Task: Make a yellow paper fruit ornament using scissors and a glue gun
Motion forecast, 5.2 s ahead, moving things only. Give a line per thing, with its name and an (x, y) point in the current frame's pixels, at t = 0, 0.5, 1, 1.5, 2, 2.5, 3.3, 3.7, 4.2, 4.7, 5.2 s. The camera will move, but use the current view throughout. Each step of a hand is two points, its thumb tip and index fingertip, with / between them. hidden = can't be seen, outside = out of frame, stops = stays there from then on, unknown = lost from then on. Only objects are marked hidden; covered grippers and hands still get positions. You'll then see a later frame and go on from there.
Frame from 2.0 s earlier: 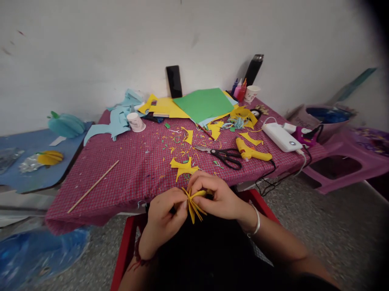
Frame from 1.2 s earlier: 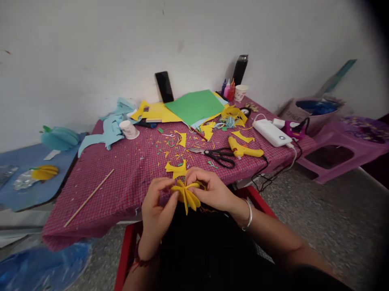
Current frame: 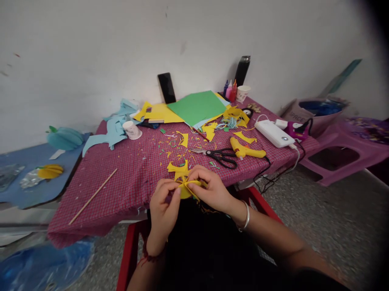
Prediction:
yellow paper fruit ornament with green stem: (185, 188) (184, 191) (186, 185) (183, 186) (179, 187) (177, 186) (180, 192) (180, 188) (183, 190) (185, 202) (180, 195)
left hand: (180, 189)/(182, 188) (181, 194)/(184, 199) (179, 195)/(181, 189) (179, 189)/(179, 189) (174, 193)/(175, 194) (173, 192)/(174, 194) (176, 195)/(178, 198) (173, 195)/(174, 196) (177, 194)/(180, 195) (181, 199)/(185, 203) (173, 199)/(176, 202)
right hand: (189, 184)/(192, 189) (187, 192)/(186, 196) (190, 187)/(189, 190) (188, 191)/(188, 193) (192, 185)/(189, 179) (186, 192)/(191, 193) (194, 187)/(191, 185) (193, 186)/(195, 181) (188, 191)/(186, 192) (188, 198)/(190, 204) (192, 205)/(188, 200)

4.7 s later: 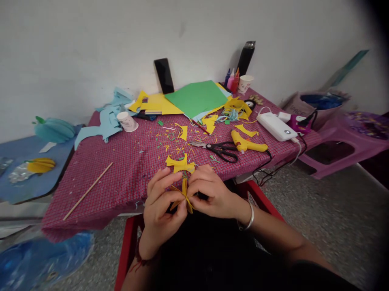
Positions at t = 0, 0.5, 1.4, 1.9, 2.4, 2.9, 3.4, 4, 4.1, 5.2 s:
yellow paper fruit ornament with green stem: (185, 197) (180, 190) (187, 194) (186, 182) (192, 178) (187, 173) (167, 162) (158, 167) (162, 168) (212, 244)
left hand: (181, 195)/(185, 199) (172, 194)/(176, 198) (179, 193)/(183, 194) (164, 192)/(165, 187) (171, 179)/(186, 178) (171, 176)/(177, 179) (160, 166)/(159, 167) (157, 172)/(154, 173) (148, 187)/(150, 189) (203, 224)/(208, 225)
right hand: (189, 193)/(191, 200) (193, 201)/(190, 196) (188, 192)/(188, 197) (187, 170)/(190, 170) (189, 166)/(192, 158) (185, 165)/(188, 163) (190, 153)/(184, 147) (165, 157)/(172, 159) (164, 158)/(173, 155) (187, 229)/(186, 202)

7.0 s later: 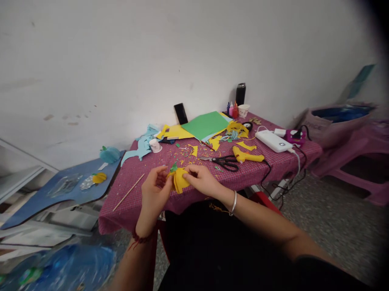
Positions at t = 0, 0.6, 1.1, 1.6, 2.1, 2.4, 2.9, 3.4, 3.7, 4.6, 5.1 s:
yellow paper fruit ornament with green stem: (179, 179) (181, 175) (178, 178) (177, 175) (175, 174) (175, 177) (172, 178) (181, 180) (180, 175) (172, 180) (158, 181)
left hand: (171, 177)/(168, 169) (178, 191)/(180, 188) (171, 180)/(171, 184) (173, 172)/(174, 176) (173, 177)/(172, 181) (174, 177)/(172, 183) (171, 178)/(161, 169) (165, 181)/(161, 178) (179, 183)/(175, 182) (171, 180)/(167, 182) (156, 179)/(153, 182)
right hand: (184, 175)/(186, 180) (186, 170)/(190, 175) (182, 176)/(186, 178) (180, 169)/(179, 170) (181, 173)/(182, 170) (179, 175)/(181, 175) (177, 175)/(182, 177) (183, 173)/(184, 177) (183, 173)/(183, 178) (183, 174)/(184, 177) (227, 163)/(221, 159)

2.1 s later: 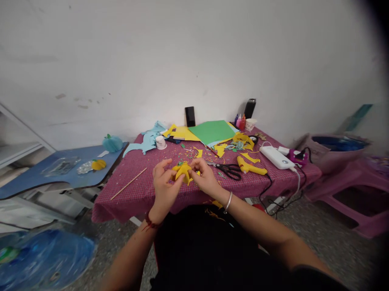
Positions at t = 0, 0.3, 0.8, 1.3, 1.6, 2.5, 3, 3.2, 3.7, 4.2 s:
yellow paper fruit ornament with green stem: (184, 171) (183, 174) (181, 175) (190, 178) (189, 173) (180, 177) (168, 175) stops
black-handled scissors: (225, 168) (225, 168) (225, 168) (225, 168) (225, 168) (225, 168) (221, 167) (220, 167) (220, 166) (203, 185)
left hand: (181, 174)/(179, 178) (182, 174)/(180, 180) (181, 175)/(172, 164) (175, 176)/(172, 173) (187, 180)/(184, 179) (179, 176)/(176, 178) (167, 173)/(163, 175) (166, 173)/(161, 176) unknown
right hand: (189, 171)/(190, 169) (189, 173)/(190, 174) (188, 172)/(191, 176) (194, 171)/(194, 176) (194, 171)/(193, 176) (192, 173)/(191, 176) (231, 170)/(224, 166) (227, 170)/(222, 167) (222, 172)/(221, 163) (209, 197)/(201, 179)

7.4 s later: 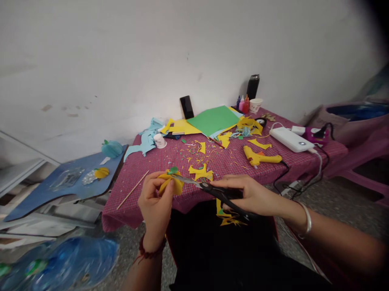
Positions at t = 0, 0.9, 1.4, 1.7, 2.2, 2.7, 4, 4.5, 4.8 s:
yellow paper fruit ornament with green stem: (172, 183) (171, 185) (171, 188) (170, 189) (171, 189) (168, 183) (162, 177) (160, 180) (160, 181)
black-handled scissors: (213, 191) (213, 188) (213, 189) (214, 189) (213, 190) (215, 188) (212, 167) (215, 158) (216, 176)
left hand: (170, 181)/(169, 186) (170, 180)/(169, 186) (171, 180)/(169, 187) (170, 180)/(168, 187) (170, 181)/(168, 188) (165, 180)/(164, 186) (152, 174)/(154, 173) (153, 181)/(152, 183) (155, 184)/(153, 189)
right hand: (221, 205)/(207, 184) (225, 198)/(209, 182) (227, 197)/(209, 182) (227, 198)/(210, 183) (226, 198)/(209, 183) (225, 203)/(212, 182) (218, 171)/(214, 165) (221, 167)/(214, 155) (228, 182)/(215, 166)

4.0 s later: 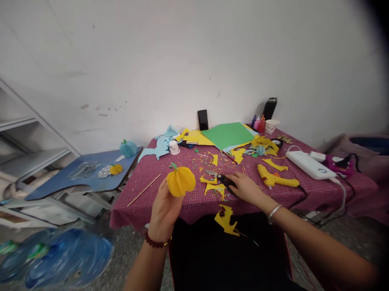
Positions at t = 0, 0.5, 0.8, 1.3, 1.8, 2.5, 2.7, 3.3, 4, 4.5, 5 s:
yellow paper fruit ornament with green stem: (181, 181) (181, 183) (183, 184) (188, 193) (188, 194) (190, 194) (192, 193) (193, 199) (190, 199) (194, 199) (195, 197)
black-handled scissors: (224, 180) (230, 172) (233, 189) (235, 191) (238, 192) (240, 192) stops
left hand: (173, 177)/(174, 176) (176, 182)/(173, 185) (179, 186)/(176, 190) (183, 192)/(180, 196) (184, 194)/(182, 197) (185, 193)/(182, 197) (187, 193)/(182, 198) (188, 192)/(183, 190) (187, 190)/(182, 187) (191, 191)/(185, 187) (191, 190)/(185, 192)
right hand: (230, 185)/(226, 178) (235, 181)/(229, 168) (245, 197)/(235, 179) (251, 197)/(236, 184) (257, 197)/(239, 185) (261, 197)/(242, 185) (261, 197)/(241, 185) (259, 197)/(242, 185) (261, 200)/(242, 186) stops

